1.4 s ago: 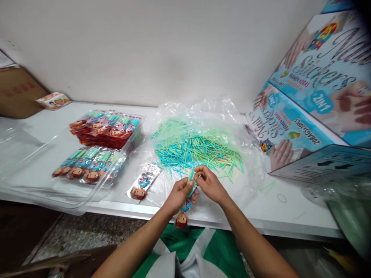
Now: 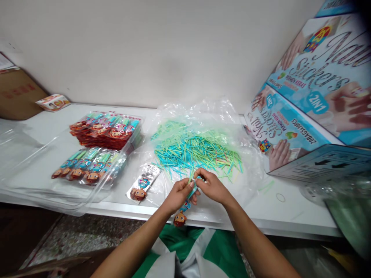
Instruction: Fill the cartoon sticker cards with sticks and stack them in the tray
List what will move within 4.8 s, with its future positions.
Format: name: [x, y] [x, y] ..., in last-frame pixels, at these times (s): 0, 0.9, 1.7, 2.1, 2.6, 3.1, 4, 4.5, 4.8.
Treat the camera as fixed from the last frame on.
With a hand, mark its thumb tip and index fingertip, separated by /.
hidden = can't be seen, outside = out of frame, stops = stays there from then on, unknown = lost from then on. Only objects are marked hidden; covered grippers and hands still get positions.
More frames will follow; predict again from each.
cartoon girl sticker pouch: [185, 205] [183, 188] [151, 172] [57, 158] [72, 167] [66, 164] stops
cartoon girl sticker pouch: [144, 182] [144, 182] [144, 182] [144, 182] [144, 182] [144, 182] [159, 186] [174, 198] [172, 201]
left hand: [195, 183]/[197, 189] [186, 177]/[192, 178] [156, 173]/[156, 170] [70, 152]/[58, 142] [83, 164]/[80, 157] [124, 152]/[125, 148] [158, 169]/[157, 172] [177, 183]/[173, 183] [177, 187]/[174, 186]
right hand: [197, 179]/[195, 179] [194, 178]/[194, 180] [201, 170]/[202, 170] [200, 174]/[201, 174] [197, 174]/[198, 175] [197, 172]/[193, 173] [208, 178]/[208, 181] [196, 177]/[201, 179] [186, 169]/[192, 167]

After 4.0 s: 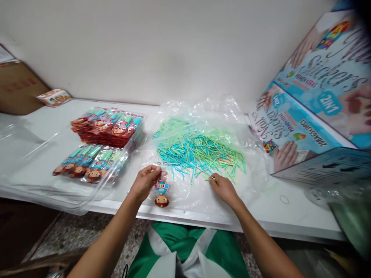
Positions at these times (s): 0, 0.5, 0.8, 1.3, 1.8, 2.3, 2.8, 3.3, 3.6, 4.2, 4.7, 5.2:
cartoon girl sticker pouch: [162, 186] [177, 198] [174, 201] [173, 201] [174, 199] [174, 199] [176, 199] [186, 192] [186, 194] [183, 194] [182, 195] [188, 186]
bunch of green and blue sticks: hidden hidden hidden hidden [205, 158] [222, 159] [211, 170] [200, 173] [198, 175] [196, 178] [197, 179] [196, 185]
left hand: [162, 169]/[160, 171] [180, 183]/[176, 183] [180, 187]/[176, 186] [178, 186]/[175, 186] [178, 186]/[174, 185] [177, 185]/[174, 184] [177, 185]/[174, 185] [190, 178]/[185, 178] [192, 179]/[193, 180] [193, 183]/[190, 187] [193, 184]/[191, 188] [193, 187]/[194, 188]
right hand: [211, 178]/[211, 181] [199, 177]/[204, 179] [189, 168]/[194, 166] [195, 168]/[198, 161] [206, 157]/[207, 157] [219, 162]/[216, 165] [210, 171]/[207, 171] [199, 176]/[197, 177] [196, 178]/[197, 182] [198, 185]/[194, 178] [198, 187]/[192, 178] [198, 191]/[193, 182]

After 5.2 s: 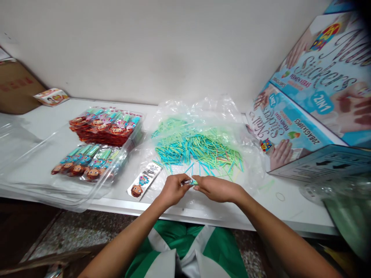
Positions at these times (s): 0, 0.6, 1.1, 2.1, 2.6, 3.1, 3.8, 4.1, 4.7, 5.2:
cartoon girl sticker pouch: [187, 184] [183, 207] [190, 195] [192, 197] [192, 198] [193, 200] [193, 203] [192, 204] [190, 198] [192, 197]
bunch of green and blue sticks: [194, 182] [194, 177] [194, 173] [192, 176] [193, 177] [194, 180] [195, 182] [195, 183] [194, 183] [196, 180]
left hand: [191, 185]/[192, 185] [197, 191]/[199, 190] [196, 181]/[196, 185] [196, 181]/[197, 186] [196, 181]/[198, 186] [198, 182]/[199, 187] stops
right hand: [196, 189]/[191, 180] [196, 185]/[186, 168] [193, 164]/[189, 161] [199, 174]/[197, 175] [198, 174]/[196, 174] [199, 175]/[195, 173] [198, 175]/[194, 173] [198, 176]/[196, 176] [197, 175]/[195, 176] [200, 170]/[195, 169]

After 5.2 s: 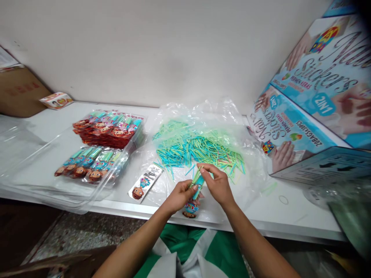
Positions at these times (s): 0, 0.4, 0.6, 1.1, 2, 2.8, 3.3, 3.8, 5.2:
cartoon girl sticker pouch: [192, 199] [191, 199] [191, 199] [192, 196] [187, 186] [185, 180] [166, 176] [87, 161] [83, 161]
bunch of green and blue sticks: [197, 182] [195, 186] [195, 187] [195, 186] [187, 180] [186, 179] [168, 169] hidden hidden
left hand: [199, 186]/[202, 189] [197, 186]/[202, 191] [197, 185]/[201, 191] [199, 187]/[201, 190] [190, 179]/[191, 179] [191, 188]/[191, 175] [168, 177]/[167, 171] [95, 152]/[86, 143] [144, 169]/[142, 171]
right hand: [201, 172]/[196, 171] [197, 175]/[193, 176] [196, 175]/[192, 177] [195, 176]/[191, 176] [198, 175]/[197, 174] [200, 174]/[197, 175] [201, 170]/[200, 171] [209, 170]/[208, 169] [219, 185]/[219, 186]

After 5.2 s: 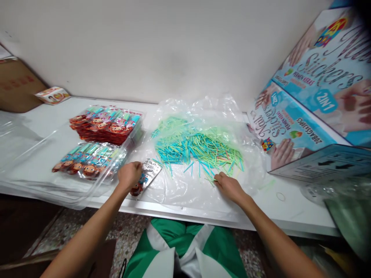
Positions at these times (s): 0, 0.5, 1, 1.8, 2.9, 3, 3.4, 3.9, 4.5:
cartoon girl sticker pouch: [144, 178] [151, 175] [164, 182] [174, 186] [174, 189] [174, 189] [178, 190] [182, 191] [187, 193]
bunch of green and blue sticks: hidden hidden [213, 162] [213, 167] [213, 168] [212, 170] [213, 172] [212, 173] [200, 174]
left hand: [142, 166]/[141, 168] [153, 162]/[152, 163] [163, 168]/[160, 169] [172, 172]/[169, 172] [173, 174]/[169, 173] [173, 174]/[169, 173] [178, 176]/[175, 173] [184, 177]/[185, 178] [194, 179]/[196, 180]
right hand: [217, 182]/[217, 183] [208, 166]/[210, 163] [213, 159]/[211, 162] [213, 167]/[209, 168] [210, 171]/[207, 169] [209, 172]/[207, 171] [210, 173]/[207, 174] [210, 173]/[207, 176] [199, 177]/[199, 180]

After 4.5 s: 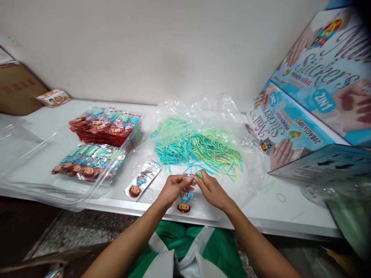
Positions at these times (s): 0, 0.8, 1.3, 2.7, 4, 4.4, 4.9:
cartoon girl sticker pouch: [186, 194] [188, 184] [192, 190] [189, 206] [189, 210] stops
bunch of green and blue sticks: [199, 175] [195, 184] [198, 188] [192, 179] [194, 180] [193, 182] [194, 184]
left hand: [193, 180]/[195, 181] [189, 185]/[195, 183] [193, 191]/[193, 192] [196, 183]/[199, 189] [197, 185]/[203, 191] stops
right hand: [197, 178]/[198, 181] [198, 192]/[192, 175] [200, 194]/[189, 170] [200, 177]/[199, 177] [199, 177]/[198, 177] [197, 176]/[195, 176] [198, 177]/[197, 174]

